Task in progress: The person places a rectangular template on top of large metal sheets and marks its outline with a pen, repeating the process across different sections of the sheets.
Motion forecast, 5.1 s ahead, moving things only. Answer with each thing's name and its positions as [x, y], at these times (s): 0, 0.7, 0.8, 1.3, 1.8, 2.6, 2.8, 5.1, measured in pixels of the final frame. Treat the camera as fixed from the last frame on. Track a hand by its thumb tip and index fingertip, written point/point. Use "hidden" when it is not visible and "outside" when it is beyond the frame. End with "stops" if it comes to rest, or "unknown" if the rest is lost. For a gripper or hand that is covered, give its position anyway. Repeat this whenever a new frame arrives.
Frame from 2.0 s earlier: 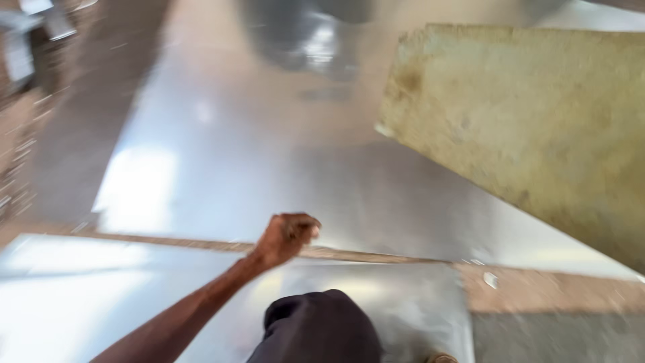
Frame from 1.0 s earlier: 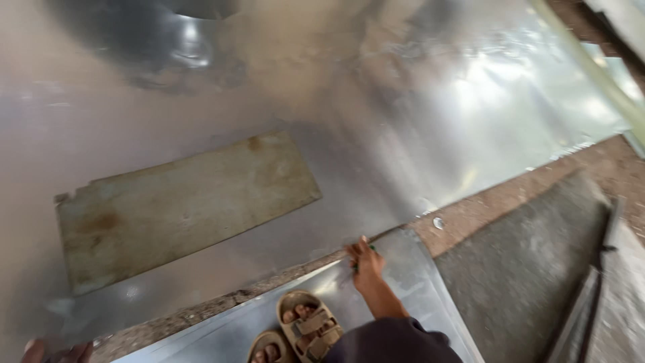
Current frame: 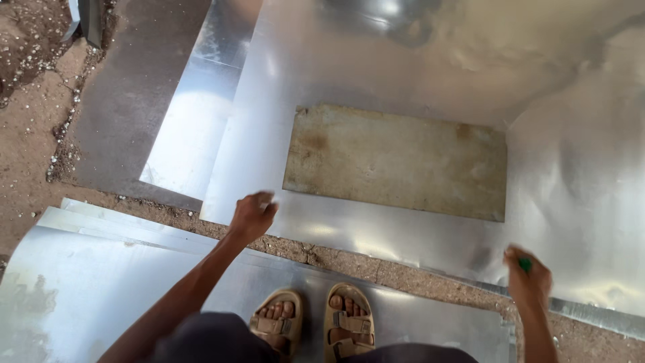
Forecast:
olive rectangular metal template: [397, 161] [402, 70] [476, 55] [322, 187] [323, 193] [319, 200] [316, 197] [306, 207]
green-handled scribing pen: [524, 264] [391, 137] [531, 84] [443, 259] [439, 280] [412, 289] [402, 290] [409, 284]
left hand: [275, 206]/[272, 197] [307, 68]/[323, 69] [319, 76]/[328, 42] [230, 216]/[220, 196] [212, 220]/[200, 221] [206, 216]/[200, 213] [206, 216]/[203, 215] [207, 231]/[206, 237]
right hand: [508, 253]/[511, 255] [385, 115]/[398, 115] [522, 39]/[514, 64] [432, 239]/[439, 239] [420, 251]/[434, 253] [431, 265]/[423, 263] [425, 261]/[416, 266] [423, 263]/[419, 273]

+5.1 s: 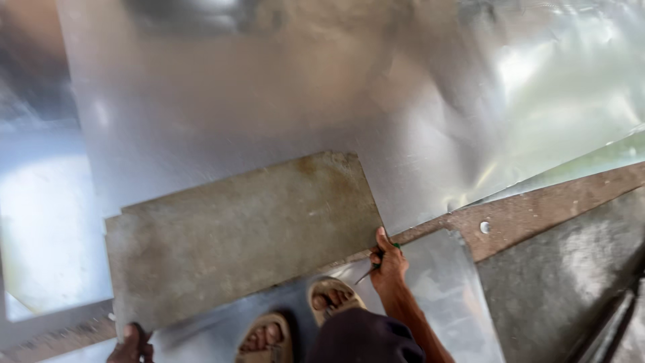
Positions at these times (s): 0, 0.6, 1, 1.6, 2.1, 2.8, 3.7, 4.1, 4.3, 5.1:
olive rectangular metal template: [247, 242] [262, 241] [260, 241] [260, 242] [262, 258] [250, 239] [233, 211] [270, 229] [258, 243] [258, 240]
green-handled scribing pen: [381, 261] [386, 283] [383, 278] [389, 284] [390, 265] [395, 208] [383, 247] [411, 284] [379, 301] [366, 289]
left hand: [142, 331]/[144, 337] [135, 333]/[139, 340] [136, 337]/[139, 342] [132, 339]/[135, 343] [115, 332]/[114, 341] unknown
right hand: [383, 235]/[384, 246] [389, 248]/[382, 247] [379, 241]/[374, 244] [381, 241]/[376, 245] [373, 246]/[368, 251] [358, 192]/[364, 176] [356, 232]/[362, 226] [406, 243]/[405, 247] [376, 259]/[372, 260] [371, 251]/[367, 255]

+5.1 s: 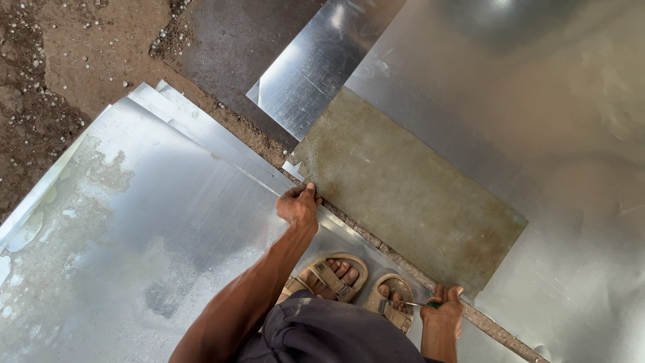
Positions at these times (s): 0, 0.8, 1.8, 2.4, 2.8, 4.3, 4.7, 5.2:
green-handled scribing pen: [427, 305] [497, 294] [498, 301] [497, 298] [497, 297] [498, 301] [493, 306] [488, 301]
left hand: [311, 185]/[308, 187] [298, 151]/[298, 146] [307, 189]/[301, 137] [302, 164]/[300, 137] [306, 159]/[301, 139] [316, 166]/[305, 144] [307, 161]/[299, 139] [309, 162]/[300, 141]
right hand: [462, 287]/[454, 285] [486, 280]/[497, 283] [489, 278]/[491, 283] [487, 277]/[490, 280] [488, 278]/[490, 282] [474, 281]/[491, 279] [457, 297]/[489, 278] [455, 295]/[489, 279]

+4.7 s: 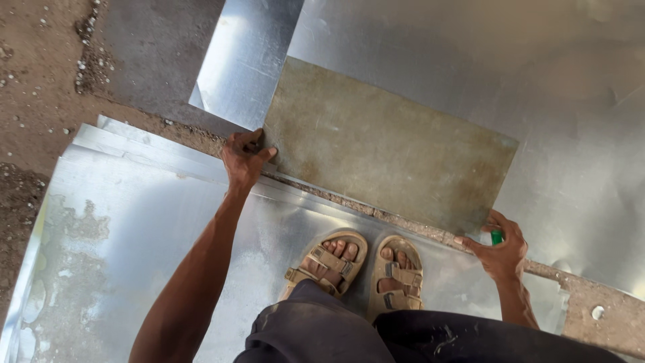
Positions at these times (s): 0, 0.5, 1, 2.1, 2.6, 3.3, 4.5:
olive rectangular metal template: [385, 147] [385, 147] [376, 142] [378, 122] [379, 124] [394, 129] [382, 127]
green-handled scribing pen: [497, 238] [491, 234] [488, 234] [508, 202] [506, 207] [508, 214] [445, 12]
left hand: [272, 151]/[257, 131] [274, 151]/[259, 132] [271, 152]/[257, 138] [271, 114]/[262, 106] [269, 115]/[262, 107] [271, 115]/[264, 108] [369, 100]/[322, 49]
right hand: [460, 239]/[488, 211] [458, 237]/[488, 212] [453, 235]/[486, 206] [487, 195]/[493, 200] [487, 198]/[493, 201] [488, 202]/[496, 203] [428, 10]/[420, 25]

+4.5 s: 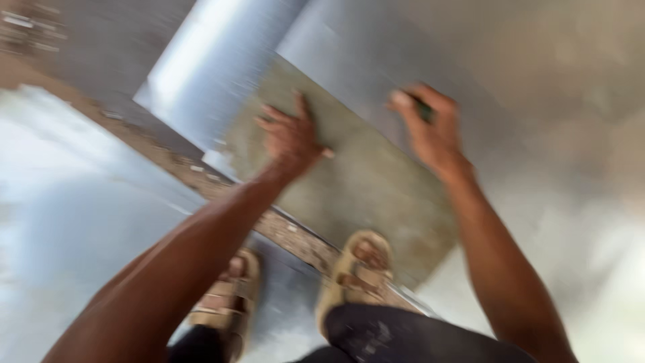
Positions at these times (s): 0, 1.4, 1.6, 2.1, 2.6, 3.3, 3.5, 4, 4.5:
green-handled scribing pen: [421, 108] [300, 56] [331, 65] [435, 172] [507, 266] [432, 354] [427, 336] [433, 342] [336, 112]
left hand: [331, 158]/[296, 91] [334, 131]/[280, 70] [339, 133]/[290, 75] [428, 242]/[444, 221] [432, 273]/[469, 220] [432, 273]/[471, 226] [423, 282]/[461, 231] [428, 272]/[455, 229] [318, 134]/[296, 98]
right hand: [404, 102]/[396, 109] [313, 42]/[318, 61] [334, 66]/[335, 80] [433, 171]/[425, 178] [503, 251]/[498, 259] [434, 332]/[428, 335] [426, 324]/[423, 327] [433, 321]/[426, 322] [321, 131]/[337, 132]

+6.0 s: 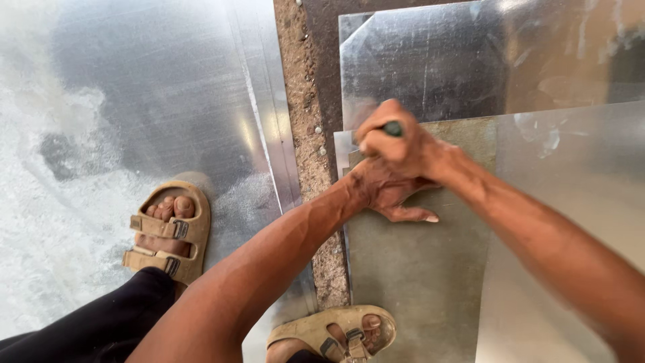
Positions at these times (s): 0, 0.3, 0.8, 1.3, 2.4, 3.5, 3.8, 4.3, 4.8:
olive rectangular metal template: [421, 252] [421, 252] [421, 252] [421, 252] [480, 340] [553, 246] [546, 254] [539, 254] [535, 256]
green-handled scribing pen: [387, 131] [337, 84] [374, 92] [396, 97] outside outside outside outside outside
left hand: [429, 221]/[449, 174] [440, 222]/[455, 174] [434, 225]/[447, 177] [437, 219]/[454, 170] [551, 241]/outside [522, 108]/[541, 101] [514, 125]/[537, 116] [505, 124]/[547, 120] [508, 122]/[546, 118]
right hand: [356, 143]/[373, 152] [313, 107]/[342, 114] [360, 107]/[381, 119] [379, 98]/[389, 123] outside outside outside outside outside

